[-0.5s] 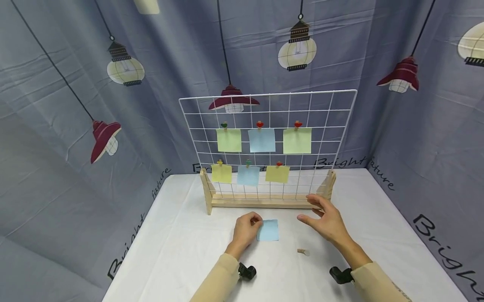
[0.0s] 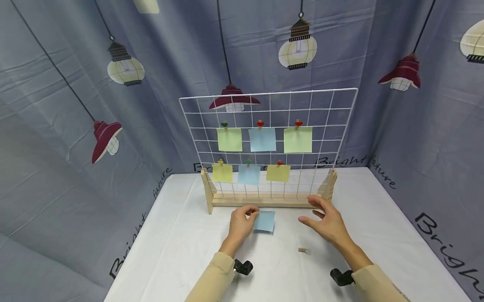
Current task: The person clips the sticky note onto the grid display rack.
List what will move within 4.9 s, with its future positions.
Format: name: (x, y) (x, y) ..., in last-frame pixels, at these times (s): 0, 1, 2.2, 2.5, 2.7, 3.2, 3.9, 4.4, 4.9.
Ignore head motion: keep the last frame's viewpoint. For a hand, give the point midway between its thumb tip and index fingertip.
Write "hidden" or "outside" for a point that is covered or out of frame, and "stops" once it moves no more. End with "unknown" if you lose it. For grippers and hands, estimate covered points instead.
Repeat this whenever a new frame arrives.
light blue sticky note: (264, 221) (263, 209) (265, 203) (264, 205) (263, 207) (264, 208) (267, 207) (267, 203) (271, 201)
small wooden clip: (304, 250) (304, 250) (304, 250) (304, 251) (304, 250) (304, 250) (310, 235) (311, 220) (314, 207)
left hand: (265, 212) (263, 199) (264, 195) (263, 196) (263, 198) (264, 198) (266, 197) (267, 193) (271, 191)
right hand: (309, 208) (312, 224) (315, 253) (315, 255) (314, 253) (314, 251) (317, 234) (319, 218) (320, 203)

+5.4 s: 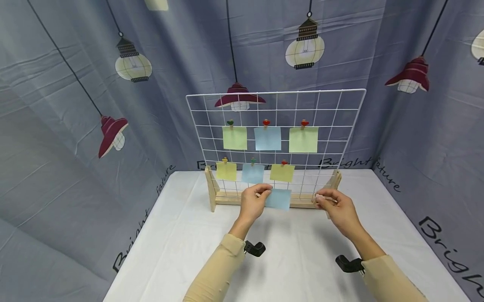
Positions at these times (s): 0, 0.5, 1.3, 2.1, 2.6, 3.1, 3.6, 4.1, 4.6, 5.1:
light blue sticky note: (278, 199) (285, 198) (296, 197) (306, 190) (309, 184) (311, 179) (312, 176) stops
small wooden clip: (315, 198) (316, 195) (317, 188) (321, 179) (321, 172) (319, 169) (317, 164) (315, 165) stops
left hand: (278, 189) (285, 188) (296, 187) (305, 180) (306, 175) (310, 170) stops
right hand: (324, 196) (323, 194) (325, 185) (329, 176) (329, 168) (328, 165) (327, 161) (324, 162) (321, 162) (319, 161)

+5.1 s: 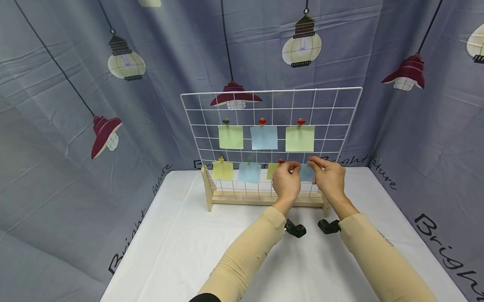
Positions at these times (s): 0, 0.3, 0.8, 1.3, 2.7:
left hand: (306, 165) (306, 165) (305, 167) (305, 167) (287, 177)
right hand: (316, 159) (316, 159) (318, 158) (318, 157) (314, 172)

